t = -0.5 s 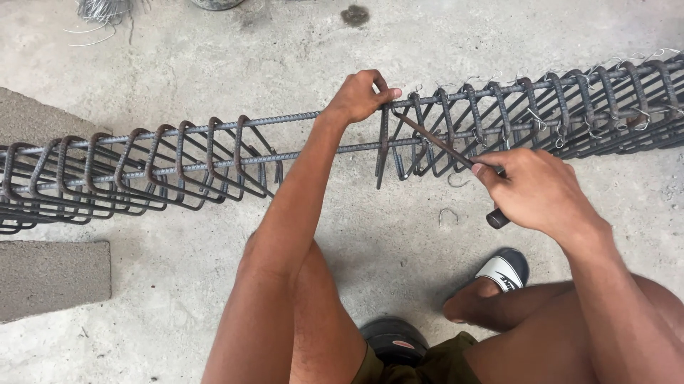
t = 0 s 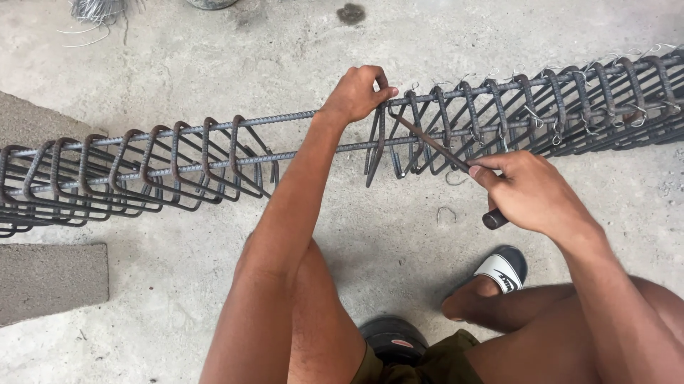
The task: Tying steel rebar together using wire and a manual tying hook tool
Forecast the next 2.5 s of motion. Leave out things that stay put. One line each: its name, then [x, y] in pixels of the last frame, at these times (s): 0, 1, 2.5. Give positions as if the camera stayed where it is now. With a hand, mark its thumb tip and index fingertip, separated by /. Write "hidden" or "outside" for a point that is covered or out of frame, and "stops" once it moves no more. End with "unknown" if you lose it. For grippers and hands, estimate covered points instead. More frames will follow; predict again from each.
metal rebar tying hook tool: [451, 156] [453, 153] [378, 163]
left hand: [395, 94]/[384, 93] [393, 95]/[385, 92] [325, 82]/[320, 86]
right hand: [480, 172]/[473, 170] [481, 166]/[471, 171] [393, 203]/[383, 192]

